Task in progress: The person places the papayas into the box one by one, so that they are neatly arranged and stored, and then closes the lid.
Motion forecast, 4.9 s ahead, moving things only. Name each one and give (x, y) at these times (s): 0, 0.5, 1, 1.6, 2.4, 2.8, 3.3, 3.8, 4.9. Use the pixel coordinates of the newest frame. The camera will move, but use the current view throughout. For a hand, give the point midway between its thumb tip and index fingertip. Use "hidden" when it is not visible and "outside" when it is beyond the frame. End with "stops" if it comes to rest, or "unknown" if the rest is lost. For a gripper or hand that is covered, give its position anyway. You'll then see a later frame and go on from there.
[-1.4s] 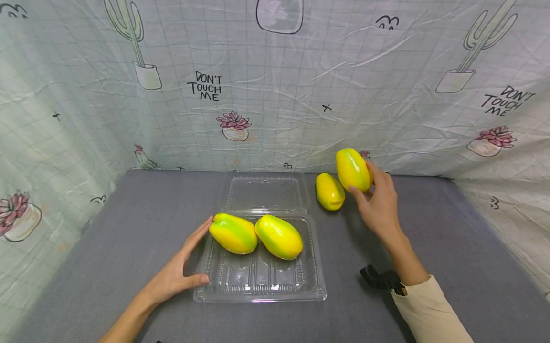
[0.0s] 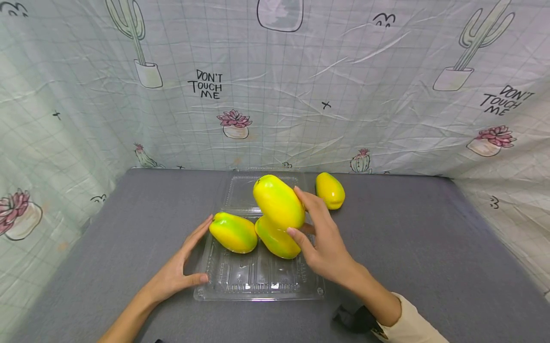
yellow-green papaya: (278, 202) (250, 228) (234, 250) (231, 263) stops
right hand: (289, 212) (261, 235) (245, 254) (240, 265) (236, 271) (237, 269) (238, 267) (238, 266) (292, 205)

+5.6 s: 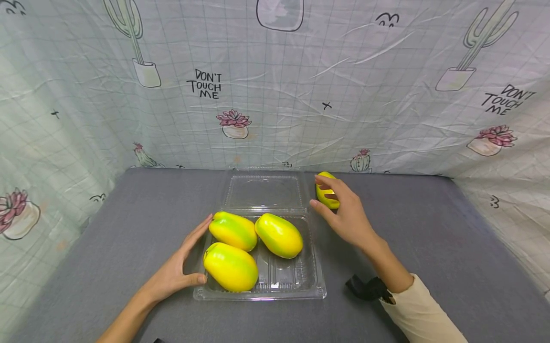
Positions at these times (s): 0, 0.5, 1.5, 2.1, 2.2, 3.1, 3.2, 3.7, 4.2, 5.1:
yellow-green papaya: (328, 190) (328, 190) (329, 190) (329, 192) (329, 190) (315, 196) (311, 201) (299, 221) (287, 246) (278, 266)
right hand: (312, 192) (323, 183) (328, 183) (330, 185) (329, 184) (317, 199) (314, 204) (304, 225) (291, 247) (280, 269)

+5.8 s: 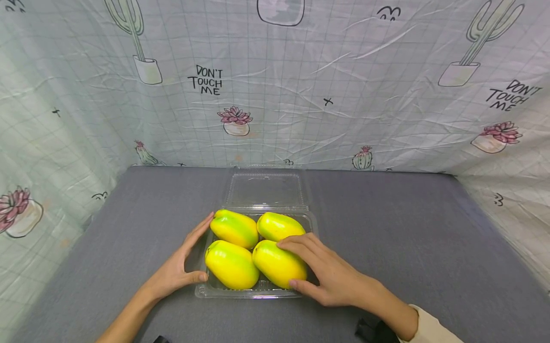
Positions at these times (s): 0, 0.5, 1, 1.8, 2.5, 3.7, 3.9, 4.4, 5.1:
clear plastic clamshell box: (263, 241) (263, 241) (263, 241) (263, 241) (263, 241) (263, 228) stops
left hand: (208, 248) (208, 247) (199, 230) (205, 182) (214, 180) (201, 163) (200, 162) (199, 163) (195, 169)
right hand: (282, 264) (282, 264) (293, 242) (311, 186) (307, 187) (312, 176) (314, 175) (316, 172) (319, 180)

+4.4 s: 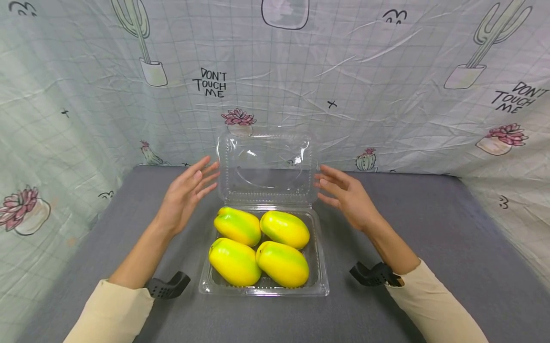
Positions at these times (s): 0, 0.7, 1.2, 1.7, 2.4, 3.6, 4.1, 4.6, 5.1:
clear plastic clamshell box: (266, 228) (267, 228) (267, 231) (267, 236) (266, 243) stops
left hand: (203, 165) (200, 172) (203, 186) (199, 206) (197, 238) (200, 267) (205, 265) stops
right hand: (320, 174) (322, 183) (325, 195) (327, 207) (334, 226) (325, 257) (322, 261) stops

